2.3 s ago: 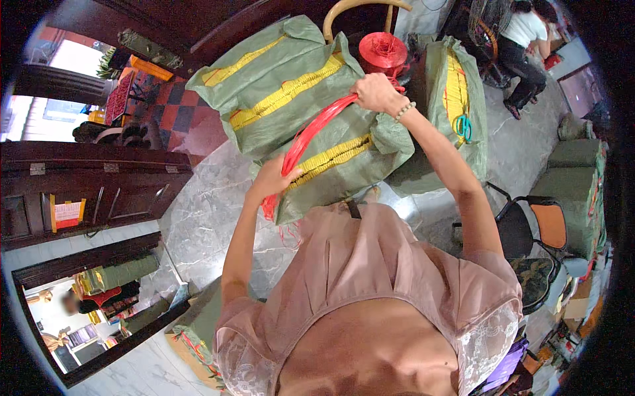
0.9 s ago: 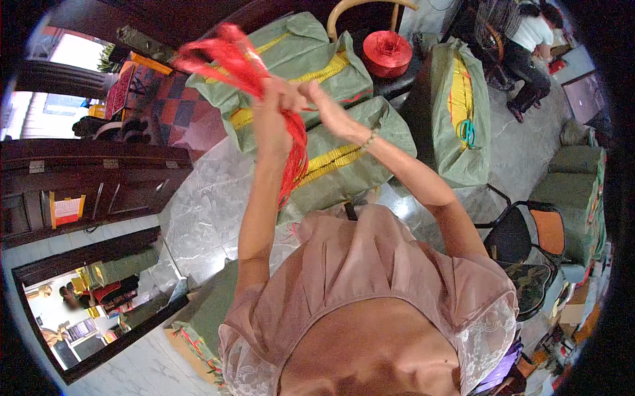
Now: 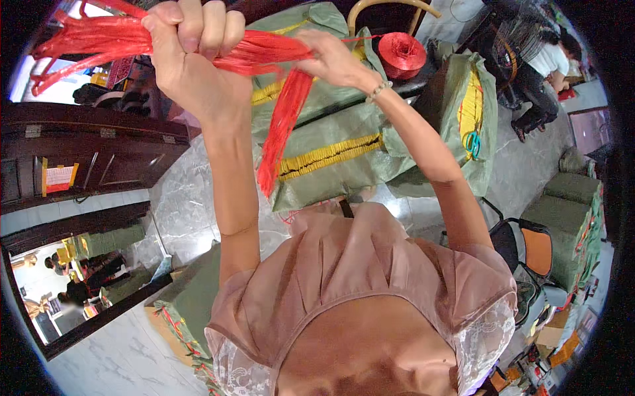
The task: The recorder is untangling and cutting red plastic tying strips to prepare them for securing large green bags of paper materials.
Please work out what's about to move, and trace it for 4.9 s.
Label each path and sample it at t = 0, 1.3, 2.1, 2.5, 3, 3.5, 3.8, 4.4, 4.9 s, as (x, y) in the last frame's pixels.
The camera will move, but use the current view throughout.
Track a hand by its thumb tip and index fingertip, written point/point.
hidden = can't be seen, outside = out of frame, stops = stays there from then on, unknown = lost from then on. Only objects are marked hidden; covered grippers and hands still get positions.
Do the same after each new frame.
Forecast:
bundle of red plastic tying strips: (253, 51) (175, 192) (242, 167) (237, 139) (204, 123) (289, 109) (176, 71) (320, 137) (377, 133)
left hand: (157, 9)/(178, 21) (103, 284)/(105, 281) (240, 160)/(227, 134) (228, 154)/(220, 146) (166, 159)/(158, 158) (136, 122)/(133, 127) (113, 185)/(107, 180) (237, 143)/(234, 128) (388, 138)/(389, 146)
right hand: (294, 59)/(288, 46) (278, 133)/(297, 124) (233, 169)/(254, 161) (252, 143)/(273, 129) (264, 101)/(278, 97) outside/(297, 4) outside (342, 123)/(341, 119) (337, 159)/(338, 151)

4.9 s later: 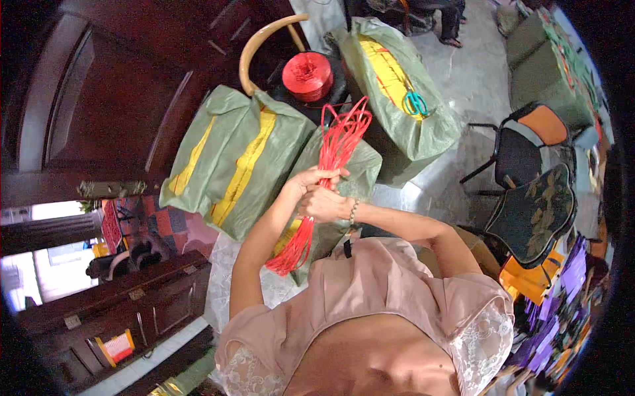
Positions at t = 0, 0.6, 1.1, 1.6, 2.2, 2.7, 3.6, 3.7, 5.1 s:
bundle of red plastic tying strips: (326, 173) (331, 172) (329, 192) (309, 191) (301, 189) (292, 188) (282, 200) (275, 201) (211, 317)
teal-handled scissors: (415, 103) (412, 100) (404, 113) (378, 152) (364, 154) (350, 155) (358, 152) (357, 153) hidden
left hand: (337, 170)/(345, 174) (334, 187)/(338, 193) (320, 221)/(317, 212) (307, 218)/(311, 223) (302, 214)/(309, 223) (297, 211)/(304, 221) (287, 216)/(295, 225) (281, 218)/(289, 225) unknown
right hand: (311, 218)/(307, 212) (413, 102)/(422, 97) (404, 115)/(409, 112) (377, 142)/(378, 160) (361, 146)/(363, 162) (349, 144)/(350, 163) (357, 142)/(352, 160) (358, 143)/(351, 161) (134, 313)/(118, 303)

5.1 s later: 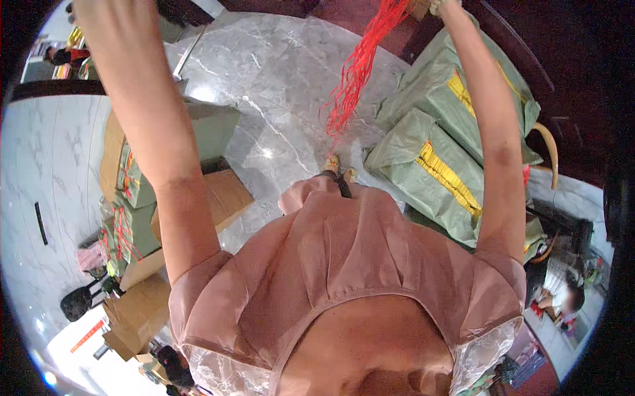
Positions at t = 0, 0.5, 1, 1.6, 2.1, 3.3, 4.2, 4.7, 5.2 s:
bundle of red plastic tying strips: (365, 54) (354, 13) (103, 28) (108, 34) (98, 41) (78, 68) (68, 90) (63, 92) (70, 86)
teal-handled scissors: hidden hidden outside outside (91, 5) (71, 61) (86, 77) (74, 71) (62, 74)
right hand: outside outside outside outside (92, 8)/(89, 8) (72, 64)/(71, 63) (87, 74)/(87, 77) (74, 69)/(75, 71) (61, 74)/(65, 74)

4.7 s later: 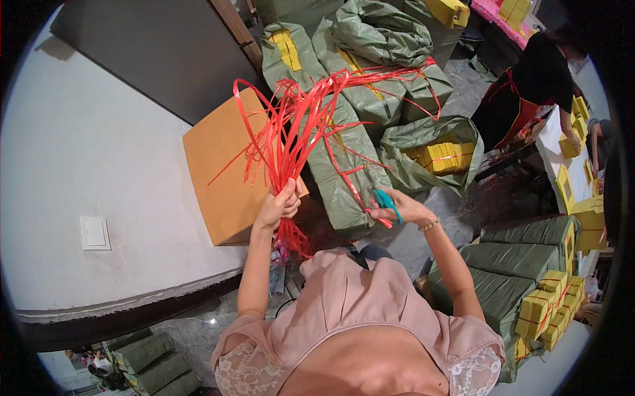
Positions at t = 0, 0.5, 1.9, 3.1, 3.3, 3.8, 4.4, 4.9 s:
bundle of red plastic tying strips: (288, 163) (337, 165) (353, 193) (348, 200) (343, 198) (347, 194) (329, 181) (339, 182)
teal-handled scissors: (384, 201) (421, 144) (412, 130) (389, 128) (404, 138) (393, 138) (425, 146) (404, 136)
left hand: (290, 178)/(299, 192) (333, 195)/(336, 195) (339, 228)/(337, 213) (340, 233)/(337, 222) (336, 233)/(333, 223) (337, 226)/(334, 218) (328, 214)/(324, 208) (334, 214)/(331, 206)
right hand: (375, 216)/(374, 207) (430, 139)/(409, 157) (415, 113)/(408, 141) (386, 110)/(387, 137) (399, 114)/(401, 147) (391, 120)/(388, 149) (433, 122)/(423, 163) (406, 117)/(402, 144)

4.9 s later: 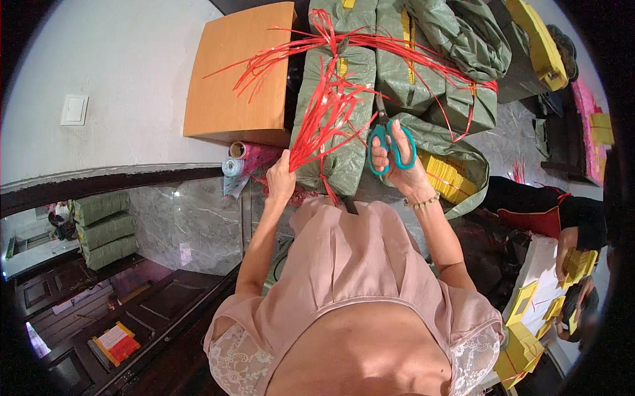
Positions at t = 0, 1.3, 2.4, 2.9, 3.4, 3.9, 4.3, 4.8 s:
bundle of red plastic tying strips: (311, 137) (317, 136) (317, 140) (322, 144) (317, 142) (315, 145) stops
teal-handled scissors: (387, 137) (394, 119) (370, 133) (370, 119) (389, 122) (362, 142) (366, 135) (365, 146)
left hand: (288, 163)/(289, 154) (312, 160)/(315, 167) (307, 165)/(309, 168) (307, 169)/(313, 156) (307, 167)/(310, 168) (308, 167)/(309, 169) stops
right hand: (404, 120)/(379, 144) (404, 105)/(383, 127) (377, 113)/(357, 147) (379, 99)/(358, 128) (399, 106)/(379, 130) (367, 124)/(354, 153) (371, 116)/(356, 144) (369, 126)/(356, 154)

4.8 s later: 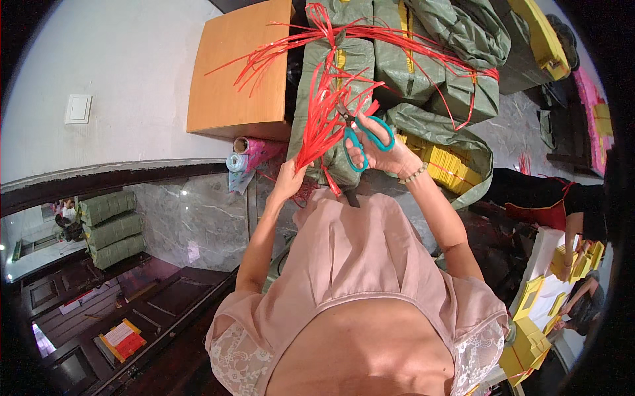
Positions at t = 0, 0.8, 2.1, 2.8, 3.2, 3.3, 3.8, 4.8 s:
bundle of red plastic tying strips: (316, 139) (318, 141) (310, 136) (193, 142) (219, 166) (212, 159) (205, 165) (310, 168)
teal-handled scissors: (360, 132) (368, 119) (385, 102) (333, 127) stops
left hand: (307, 162)/(308, 165) (305, 165)/(310, 158) (296, 166)/(301, 162) (202, 146)/(215, 150) (191, 110)/(204, 113) (183, 109)/(194, 109) (189, 175)/(214, 146) (191, 216)/(194, 221)
right hand: (366, 112)/(353, 142) (372, 101)/(360, 126) (390, 86)/(375, 108) (333, 131)/(337, 116) (217, 188)/(206, 156) (199, 169)/(206, 169) (143, 122)/(173, 136) (444, 27)/(436, 36)

